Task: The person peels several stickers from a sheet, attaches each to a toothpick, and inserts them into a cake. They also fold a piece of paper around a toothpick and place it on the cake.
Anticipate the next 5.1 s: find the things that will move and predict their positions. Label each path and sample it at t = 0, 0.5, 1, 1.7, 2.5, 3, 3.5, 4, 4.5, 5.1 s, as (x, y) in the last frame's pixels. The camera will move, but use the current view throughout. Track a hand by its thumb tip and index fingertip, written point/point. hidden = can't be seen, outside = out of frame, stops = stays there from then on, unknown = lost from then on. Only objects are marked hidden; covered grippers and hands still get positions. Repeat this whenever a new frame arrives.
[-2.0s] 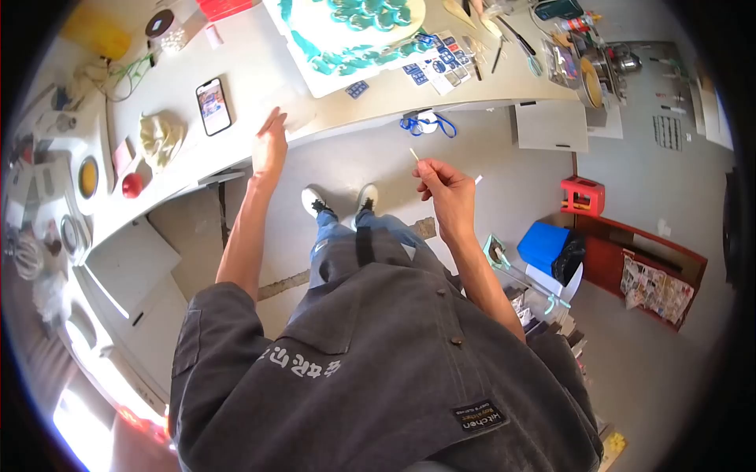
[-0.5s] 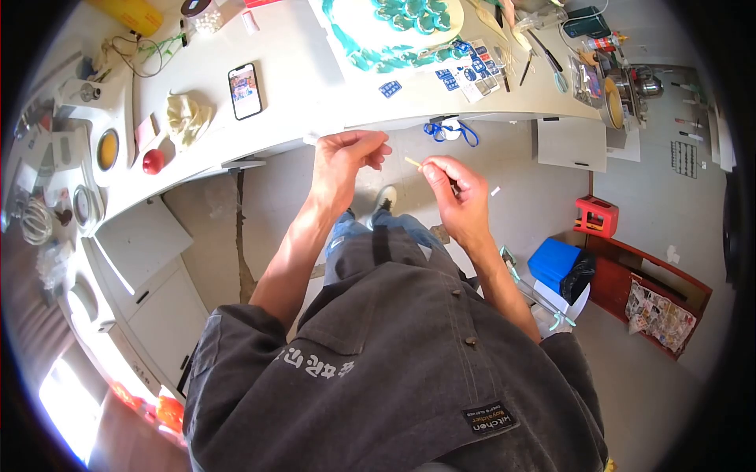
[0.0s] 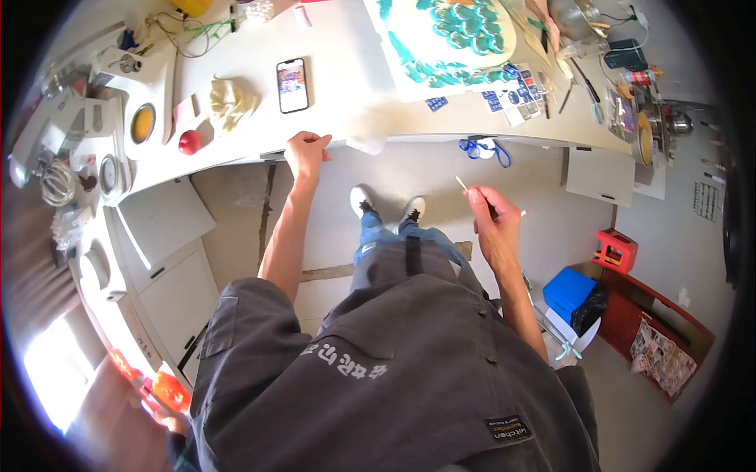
blue label with white characters: (436, 103) (436, 103) (450, 100) (467, 131) (478, 116) (469, 110) (447, 131) (446, 146) (418, 100) (424, 53)
wooden toothpick: (463, 185) (465, 187) (507, 186) (491, 136) (472, 124) (463, 132) (450, 147) (450, 160) (422, 115) hidden
left hand: (330, 137)/(323, 142) (318, 174)/(317, 179) (451, 134)/(441, 102) (452, 145)/(445, 145) (465, 132)/(455, 127) (438, 131)/(438, 116) (439, 137)/(444, 138) (441, 148)/(441, 144) (416, 111)/(405, 111) (421, 63)/(413, 67)
right hand: (472, 192)/(465, 195) (474, 194)/(466, 195) (507, 195)/(501, 195) (502, 144)/(493, 147) (487, 131)/(475, 134) (470, 130)/(458, 139) (461, 148)/(446, 150) (459, 161)/(444, 161) (482, 154)/(469, 156) (496, 151)/(485, 155)

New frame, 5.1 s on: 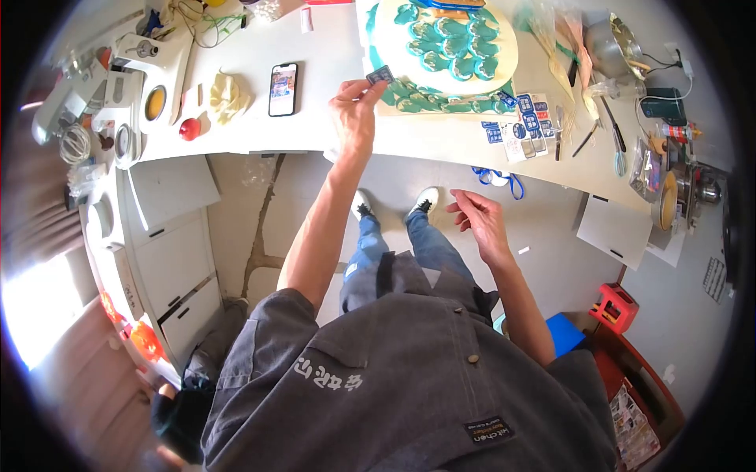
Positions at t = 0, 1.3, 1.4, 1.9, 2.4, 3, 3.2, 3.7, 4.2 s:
left hand: (384, 86)/(378, 89) (385, 91)/(380, 89) (385, 91)/(380, 89) (382, 83)/(378, 84) (381, 82)/(377, 87) (381, 80)/(377, 78) (377, 76)/(373, 75) (380, 74)/(378, 71) (379, 73)/(378, 72)
right hand: (459, 193)/(450, 194) (443, 125)/(437, 119) (441, 119)/(434, 118) (435, 117)/(430, 120) (432, 117)/(428, 122) (426, 113)/(422, 120) stops

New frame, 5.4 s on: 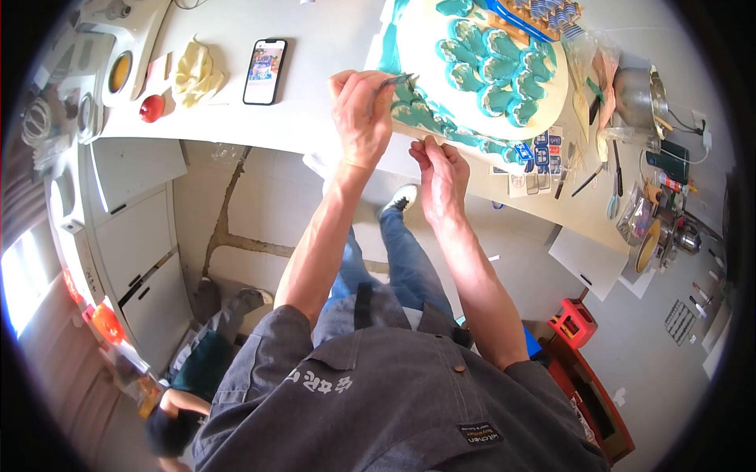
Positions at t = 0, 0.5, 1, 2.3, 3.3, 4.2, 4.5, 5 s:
blue label with white characters: (397, 80) (397, 81) (395, 82) (396, 84) (383, 22) stops
left hand: (391, 88)/(390, 80) (392, 90)/(391, 83) (389, 89)/(391, 82) (379, 99)/(376, 79) (375, 107)/(370, 82) (391, 165)/(395, 119) (336, 177)/(342, 167) (306, 161)/(308, 157)
right hand: (432, 138)/(426, 143) (433, 139)/(427, 144) (433, 140)/(427, 143) (434, 140)/(427, 145) (431, 140)/(427, 148) (460, 197)/(464, 184) (387, 184)/(385, 189) (351, 172)/(352, 172)

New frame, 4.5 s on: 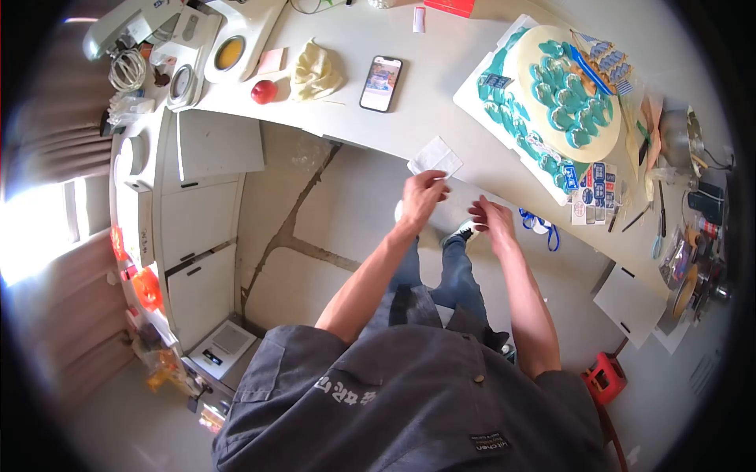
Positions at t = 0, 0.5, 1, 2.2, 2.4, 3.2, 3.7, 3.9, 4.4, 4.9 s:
translucent white adhesive sheet: (435, 159) (446, 165) (483, 207) (319, 235) (348, 229) (548, 252) (607, 216) (606, 223) (588, 231) (593, 237)
left hand: (442, 182)/(446, 176) (416, 165)/(414, 163) (464, 196)/(464, 194) (319, 246)/(320, 246) (336, 228)/(336, 225) (501, 240)/(502, 237) (564, 220)/(567, 213) (565, 226)/(563, 219) (548, 235)/(543, 230) (554, 242)/(549, 237)
right hand: (480, 197)/(474, 203) (452, 181)/(451, 182) (487, 219)/(483, 219) (337, 153)/(337, 152) (393, 222)/(394, 223) (621, 247)/(619, 245) (634, 191)/(633, 190) (638, 190)/(636, 189) (633, 179)/(632, 179) (636, 197)/(635, 199)

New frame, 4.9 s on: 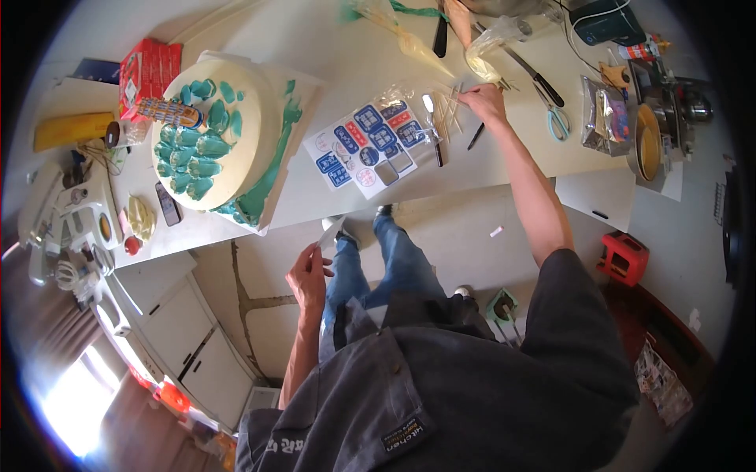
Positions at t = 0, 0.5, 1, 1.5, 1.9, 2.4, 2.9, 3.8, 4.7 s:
translucent white adhesive sheet: (332, 231) (328, 239) (285, 285) (202, 360) (187, 369) (186, 369) (189, 374) (191, 372) (196, 362)
wooden toothpick: (458, 93) (415, 146) (339, 242) (254, 357) (223, 370) (218, 373) (217, 378) hidden (261, 398)
left hand: (317, 250)/(318, 244) (319, 251)/(321, 248) (285, 301)/(284, 290) (221, 358)/(207, 356) (209, 366)/(196, 362) (205, 375)/(207, 366) (208, 378)/(211, 367) (206, 375)/(210, 368) (208, 360)/(211, 354)
right hand: (459, 97)/(465, 98) (464, 73)/(468, 75) (407, 202)/(392, 203) (240, 368)/(246, 357) (213, 373)/(215, 364) (207, 373)/(212, 366) (207, 378)/(210, 369) (212, 374)/(217, 366) (239, 386)/(240, 374)

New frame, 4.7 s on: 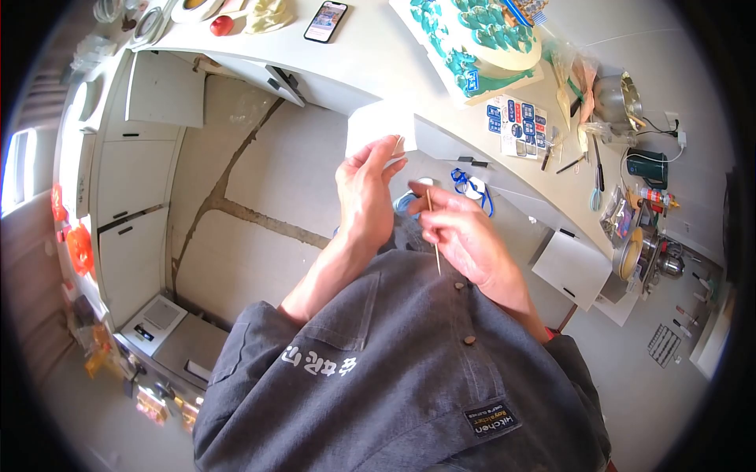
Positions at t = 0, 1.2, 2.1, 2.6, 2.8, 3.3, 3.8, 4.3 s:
translucent white adhesive sheet: (382, 127) (405, 123) (392, 109) (354, 102) (359, 77) (392, 58) stops
wooden toothpick: (433, 231) (429, 152) (427, 148) (460, 162) (493, 181) (544, 192) hidden hidden
sheet of blue and red stickers: (521, 126) (521, 126) (521, 126) (521, 126) (521, 126) (521, 126) (520, 127) (537, 134)
left hand: (389, 142)/(394, 140) (407, 144)/(417, 140) (405, 143)/(403, 135) (364, 125)/(367, 119) (366, 96)/(370, 91) (395, 105)/(392, 99) (466, 164)/(467, 164) (529, 142)/(522, 142)
right hand: (428, 195)/(407, 190) (431, 159)/(428, 152) (442, 150)/(425, 166) (468, 168)/(454, 179) (497, 185)/(485, 194) (539, 191)/(529, 195) (515, 151)/(511, 155) (543, 156)/(541, 162)

